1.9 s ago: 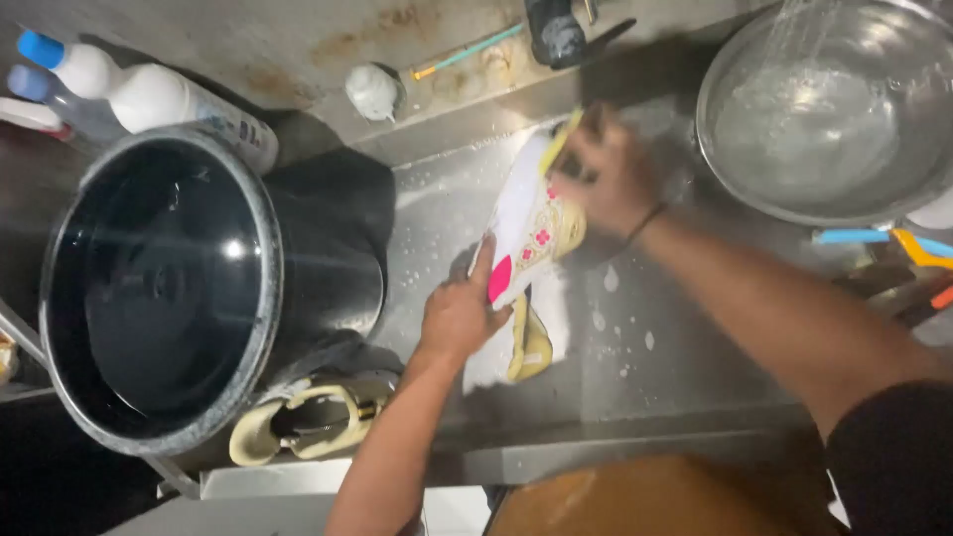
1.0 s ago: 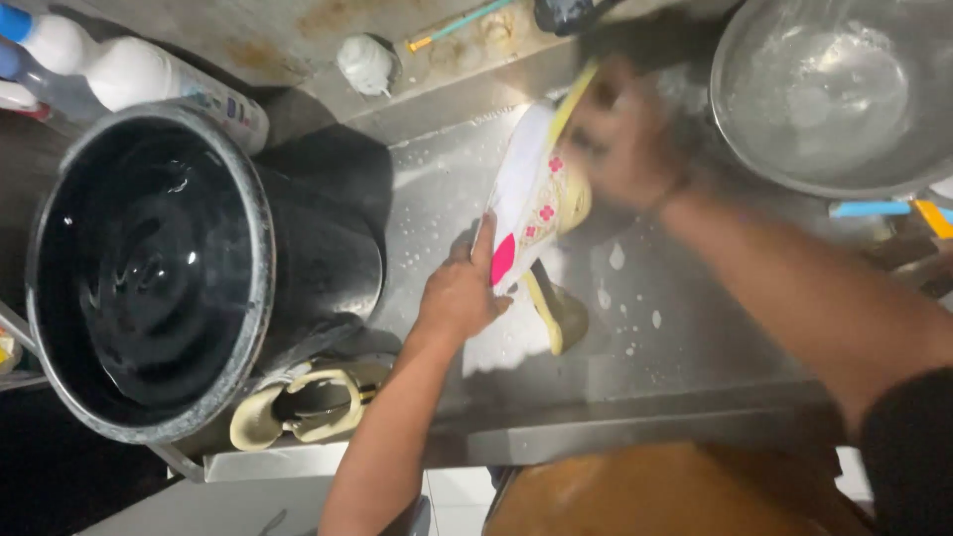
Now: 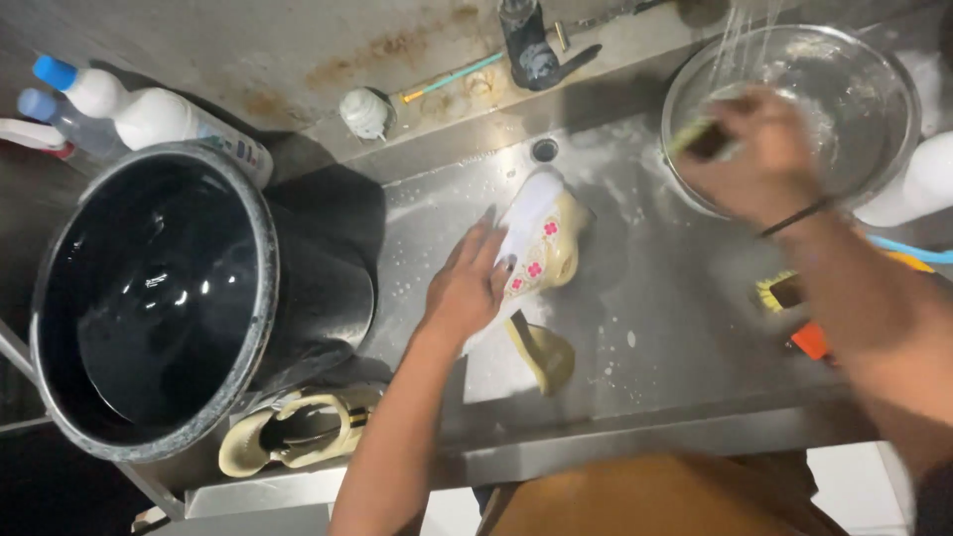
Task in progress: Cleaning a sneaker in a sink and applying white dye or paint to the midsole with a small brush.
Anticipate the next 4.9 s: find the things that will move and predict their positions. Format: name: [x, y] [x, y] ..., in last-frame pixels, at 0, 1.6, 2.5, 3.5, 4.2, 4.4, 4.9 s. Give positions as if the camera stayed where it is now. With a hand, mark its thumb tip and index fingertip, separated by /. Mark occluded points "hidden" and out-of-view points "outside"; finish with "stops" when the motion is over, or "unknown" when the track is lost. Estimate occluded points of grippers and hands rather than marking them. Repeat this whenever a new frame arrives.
wooden scrub brush with yellow bristles: [703, 137] [572, 236] [552, 186] [533, 287] [565, 178] [565, 272] [614, 125]
left hand: [501, 265]/[504, 232] [498, 255]/[501, 215] [529, 297]/[504, 215] [529, 299]/[503, 221] [528, 310]/[500, 220] [531, 309]/[499, 222] [510, 252]/[502, 219]
right hand: [689, 151]/[701, 120] [581, 279]/[578, 254] [536, 234]/[546, 205] [534, 242]/[541, 213] [544, 227]/[552, 184] [564, 298]/[552, 261] [598, 162]/[611, 116]

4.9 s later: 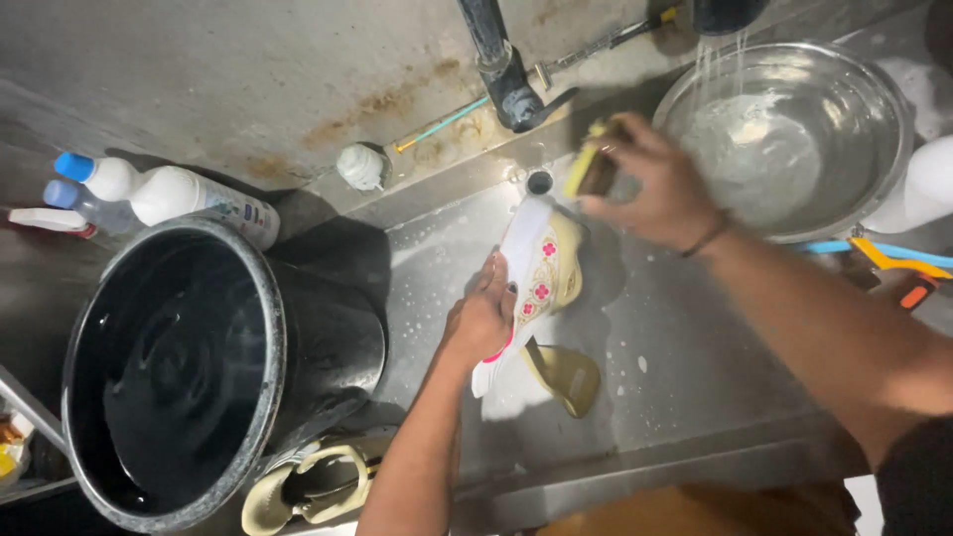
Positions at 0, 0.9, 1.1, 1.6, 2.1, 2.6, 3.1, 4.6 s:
white and beige sneaker: [533, 283] [536, 282] [525, 310] [493, 318] [475, 319] [499, 298] [485, 298] [491, 325]
wooden scrub brush with yellow bristles: [596, 161] [586, 305] [756, 130] [602, 221] [728, 160] [590, 249] [518, 283] [640, 280]
left hand: [509, 288]/[500, 254] [520, 285]/[500, 251] [595, 280]/[543, 201] [529, 318]/[478, 257] [489, 343]/[412, 292] [526, 305]/[455, 244] [543, 310]/[469, 252] [533, 323]/[519, 316]
right hand: [585, 198]/[592, 152] [581, 339]/[575, 303] [710, 173]/[741, 128] [568, 240]/[576, 217] [690, 179]/[718, 138] [569, 247]/[578, 219] [526, 280]/[538, 245] [643, 300]/[636, 264]

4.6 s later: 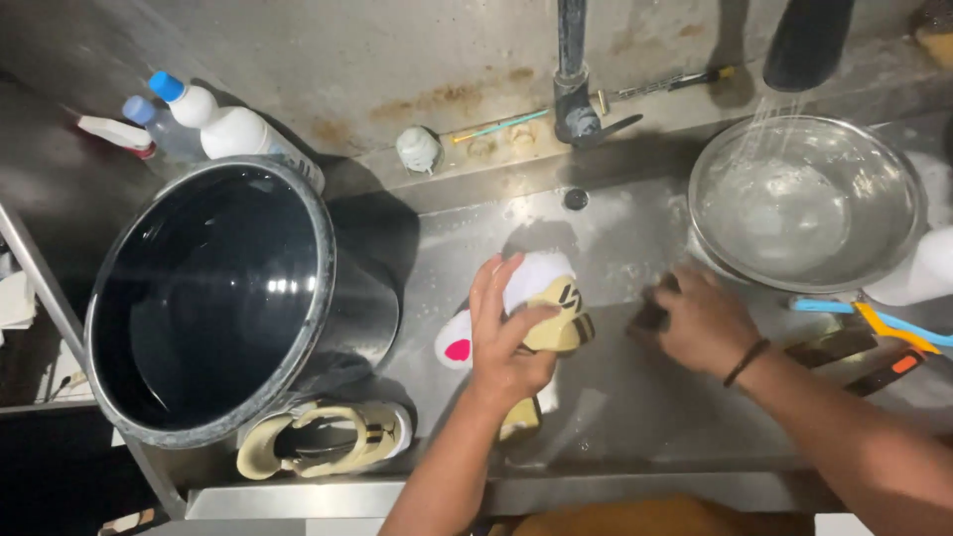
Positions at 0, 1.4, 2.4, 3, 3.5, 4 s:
white and beige sneaker: [524, 316] [516, 320] [520, 319] [544, 273] [549, 273] [546, 281]
wooden scrub brush with yellow bristles: [655, 310] [678, 333] [686, 324] [603, 265] [615, 262] [643, 248]
left hand: [561, 322]/[554, 311] [513, 343]/[534, 328] [532, 340]/[482, 272] [589, 291]/[563, 221] [603, 288]/[592, 229] [602, 289]/[589, 228]
right hand: [655, 329]/[654, 295] [708, 346]/[670, 315] [703, 339]/[688, 323] [601, 274]/[601, 258] [604, 282]/[622, 251] [590, 297]/[616, 254]

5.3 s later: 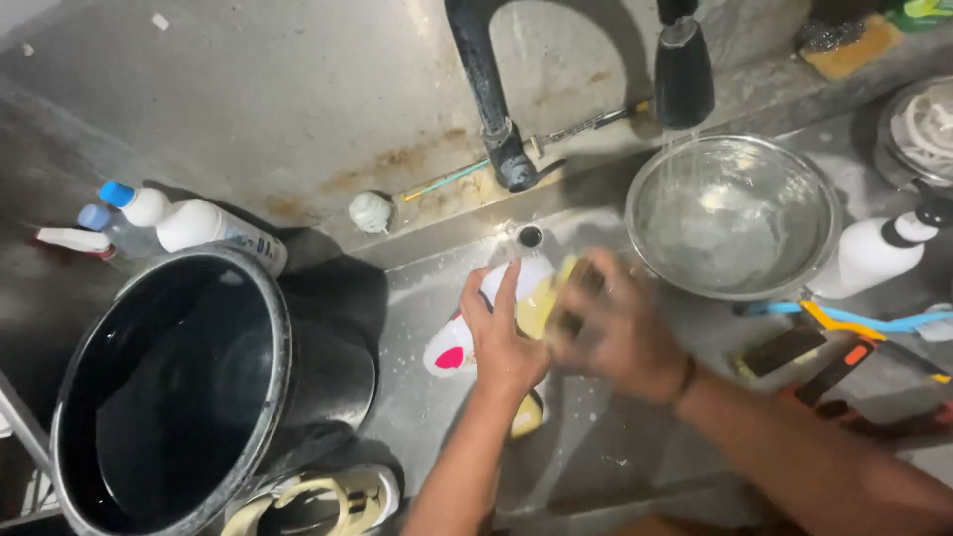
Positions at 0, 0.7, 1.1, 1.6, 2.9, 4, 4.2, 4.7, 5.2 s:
white and beige sneaker: [499, 316] [511, 284] [511, 299] [507, 309] [486, 329] [500, 315] [504, 306] [505, 306] [516, 333]
wooden scrub brush with yellow bristles: [572, 295] [708, 218] [533, 326] [583, 258] [548, 253] [508, 357] [516, 347] [525, 318] [743, 222]
left hand: [559, 311]/[515, 258] [521, 309]/[436, 278] [525, 350]/[487, 271] [490, 373]/[456, 297] [485, 412]/[429, 343] [520, 393]/[462, 334] [528, 396]/[466, 339] [531, 401]/[463, 338] [518, 418]/[460, 355]
right hand: [552, 320]/[563, 282] [674, 241]/[699, 213] [543, 332]/[538, 306] [551, 284]/[567, 262] [519, 279]/[527, 258] [498, 355]/[505, 334] [503, 345]/[514, 322] [512, 327]/[525, 313] [709, 233]/[745, 199]

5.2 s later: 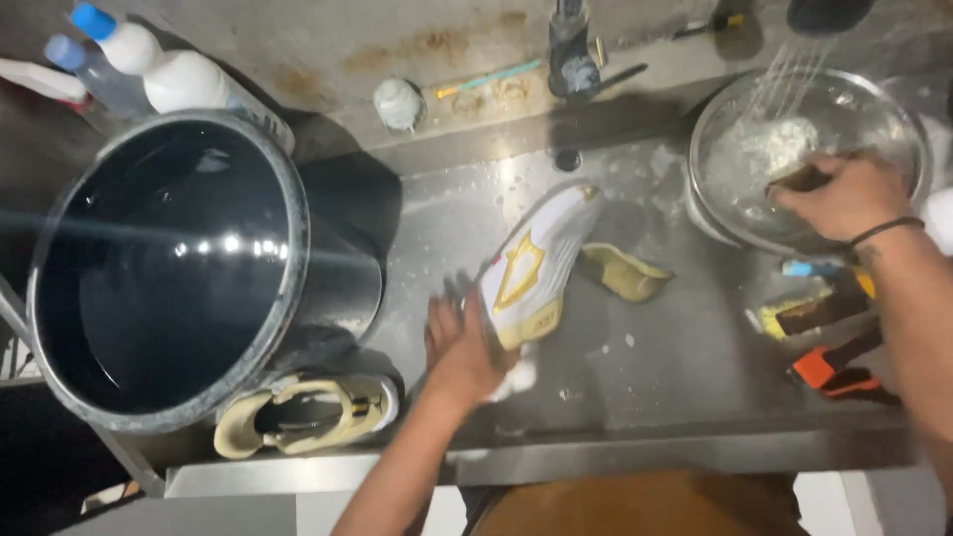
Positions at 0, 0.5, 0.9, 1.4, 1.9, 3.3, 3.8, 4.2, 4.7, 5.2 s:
white and beige sneaker: [533, 271] [518, 292] [516, 283] [519, 284] [553, 247] [518, 295] [510, 296] [519, 294] [533, 294] [518, 304]
wooden scrub brush with yellow bristles: [801, 180] [581, 161] [564, 164] [551, 336] [664, 196] [677, 194] [537, 227] [603, 183] [741, 160] [547, 236]
left hand: [524, 357]/[470, 287] [487, 294]/[478, 259] [486, 293]/[478, 261] [488, 289]/[478, 259] [524, 257]/[510, 226] [489, 296]/[484, 262] [490, 301]/[478, 270] [489, 299]/[480, 269] [514, 258]/[506, 239] [498, 260]/[498, 269]
right hand: [763, 187]/[806, 155] [556, 203]/[568, 175] [554, 214]/[562, 176] [552, 363]/[534, 328] [654, 227]/[671, 165] [669, 224]/[685, 205] [552, 236]/[545, 223] [568, 218]/[582, 188] [687, 208]/[715, 174] [542, 257]/[545, 225]

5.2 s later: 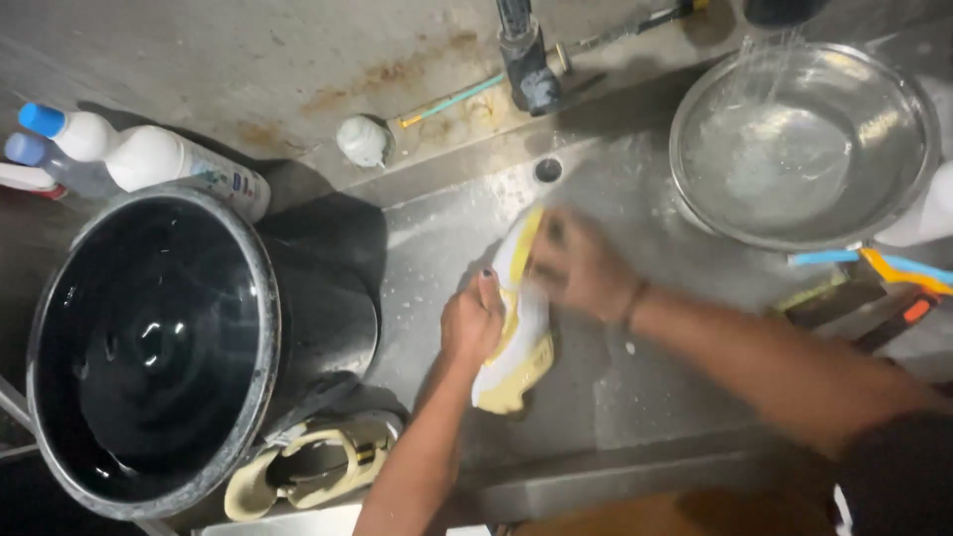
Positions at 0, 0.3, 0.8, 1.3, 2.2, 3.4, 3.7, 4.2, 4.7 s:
white and beige sneaker: [515, 316] [519, 323] [520, 318] [508, 335] [513, 334] [520, 313] [521, 309] [516, 310] [524, 296]
wooden scrub brush with yellow bristles: [533, 246] [527, 243] [766, 160] [509, 255] [494, 316] [544, 227] [553, 223] [541, 304] [709, 145]
left hand: [489, 275]/[492, 281] [485, 279]/[491, 295] [478, 272]/[495, 295] [448, 286]/[482, 276] [435, 298]/[430, 268] [494, 304]/[486, 279] [493, 300]/[485, 272] [496, 299]/[486, 271] [494, 276]/[485, 252]
right hand: [531, 268]/[531, 235] [517, 257]/[515, 223] [724, 163]/[767, 133] [495, 259]/[504, 237] [479, 319]/[479, 279] [536, 285]/[531, 245] [536, 289]/[543, 261] [551, 321]/[539, 297] [672, 198]/[701, 156]

